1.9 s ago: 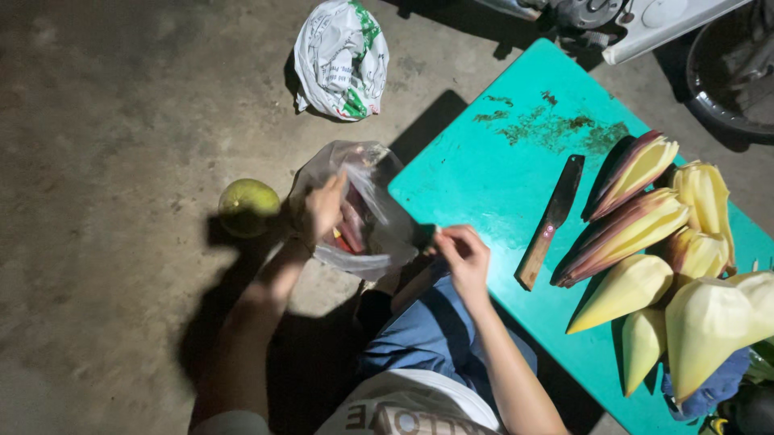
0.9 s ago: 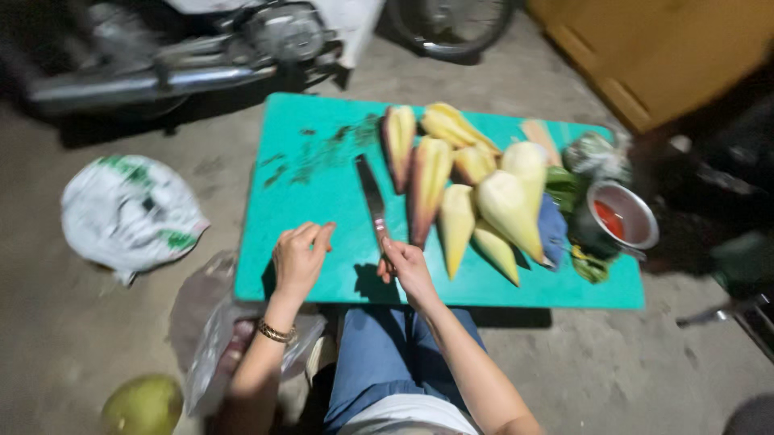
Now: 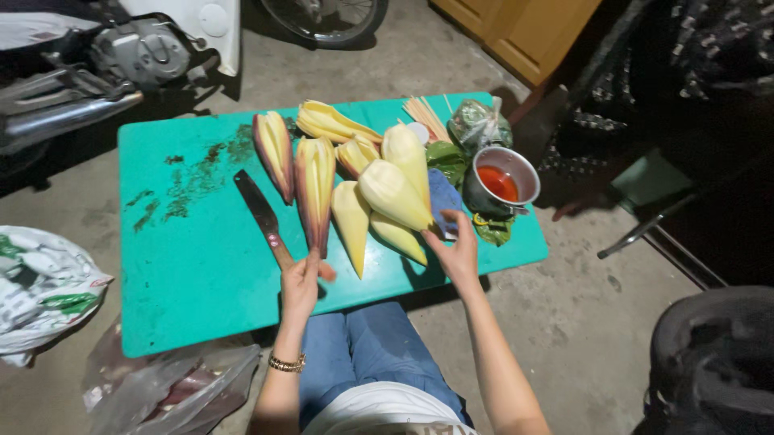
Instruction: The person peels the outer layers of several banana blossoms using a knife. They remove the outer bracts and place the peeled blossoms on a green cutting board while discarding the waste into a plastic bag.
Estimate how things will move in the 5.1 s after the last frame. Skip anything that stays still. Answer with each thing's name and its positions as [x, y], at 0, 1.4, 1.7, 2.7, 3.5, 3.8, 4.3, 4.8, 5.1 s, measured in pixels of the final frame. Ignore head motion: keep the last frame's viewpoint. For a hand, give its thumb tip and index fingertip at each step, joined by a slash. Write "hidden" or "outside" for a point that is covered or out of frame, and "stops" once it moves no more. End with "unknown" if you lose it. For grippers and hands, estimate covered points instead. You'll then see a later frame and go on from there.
shorter purple banana blossom bract: [275, 153] [197, 208] [199, 219] [188, 218] stops
longer purple banana blossom bract: [314, 191] [314, 191] [314, 191] [234, 208] [222, 205] [227, 212] stops
large peeled banana blossom: [393, 195] [393, 195] [393, 195] [393, 195] [392, 184] [347, 180] [288, 175] [276, 191] [276, 191]
left hand: [316, 254]/[330, 267] [187, 205]/[172, 190] [200, 209]/[175, 182] [222, 198]/[202, 173] [225, 220]/[198, 198] [269, 236]/[251, 221] [282, 265]/[272, 240] [314, 252]/[300, 225] [366, 226]/[341, 185]
right hand: [428, 233]/[443, 218] [339, 220]/[338, 211] [330, 230]/[330, 220] [356, 238]/[356, 238] [383, 208]/[409, 156] [324, 184]/[360, 133] [272, 194]/[304, 149] [371, 164]/[397, 132] [397, 175]/[441, 137]

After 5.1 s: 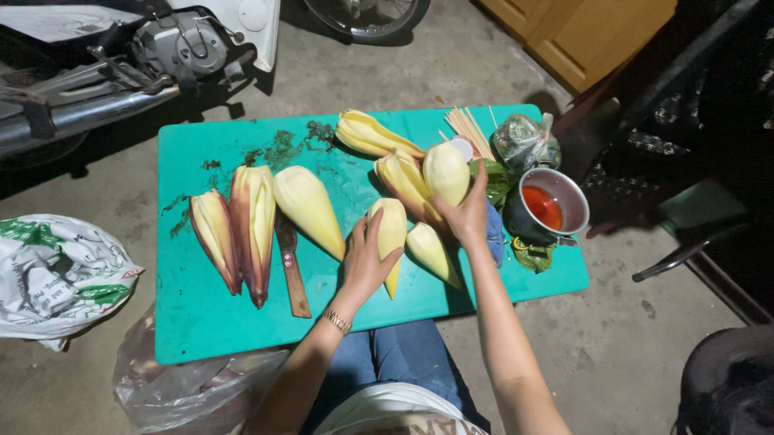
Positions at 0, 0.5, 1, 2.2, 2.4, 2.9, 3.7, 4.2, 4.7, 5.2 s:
large peeled banana blossom: [447, 178] [438, 184] [368, 226] [390, 236] stops
medium peeled banana blossom: [388, 237] [351, 202] [340, 158] [342, 172] stops
blue cloth: [492, 232] [492, 232] [492, 232] [465, 209] [502, 214] [582, 218] [507, 254] [532, 271] [507, 259] [545, 279]
left hand: [400, 253]/[377, 209] [367, 207]/[335, 164] [357, 167]/[332, 122] [422, 213]/[415, 190] [444, 225]/[438, 203] [487, 221]/[506, 176] [508, 260]/[518, 242] [523, 254]/[533, 247] [514, 213]/[520, 222] [546, 245]/[573, 244]
right hand: [434, 198]/[485, 161] [425, 210]/[474, 171] [360, 252]/[398, 211] [473, 219]/[480, 203] [517, 181]/[518, 180] [667, 224]/[654, 217] [516, 235]/[520, 222] [564, 246]/[553, 236] [556, 310]/[561, 295] [526, 282]/[520, 264]

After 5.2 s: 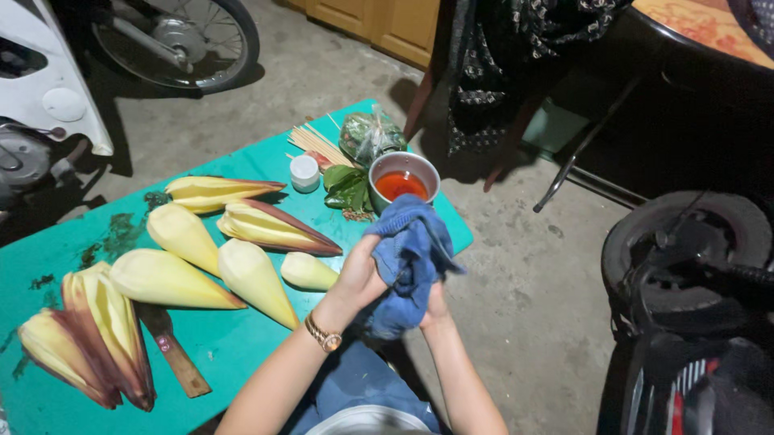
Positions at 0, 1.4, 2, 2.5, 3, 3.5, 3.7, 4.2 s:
knife with wooden handle: [163, 338] [163, 338] [163, 338] [163, 338] [164, 327] [188, 351] [202, 361] [264, 313]
blue cloth: [409, 260] [376, 235] [344, 251] [374, 252] [359, 249] stops
left hand: [385, 231]/[408, 222] [384, 288]/[381, 270] [346, 255]/[345, 242] [361, 262]/[344, 239] [207, 359]/[167, 352] [226, 391]/[217, 378] [259, 404]/[241, 380] [265, 381]/[260, 357]
right hand: [399, 268]/[393, 252] [395, 216]/[374, 215] [365, 258]/[354, 261] [385, 256]/[392, 235] [329, 275]/[330, 261] [251, 371]/[251, 372] [234, 382]/[236, 382] [277, 359]/[276, 348]

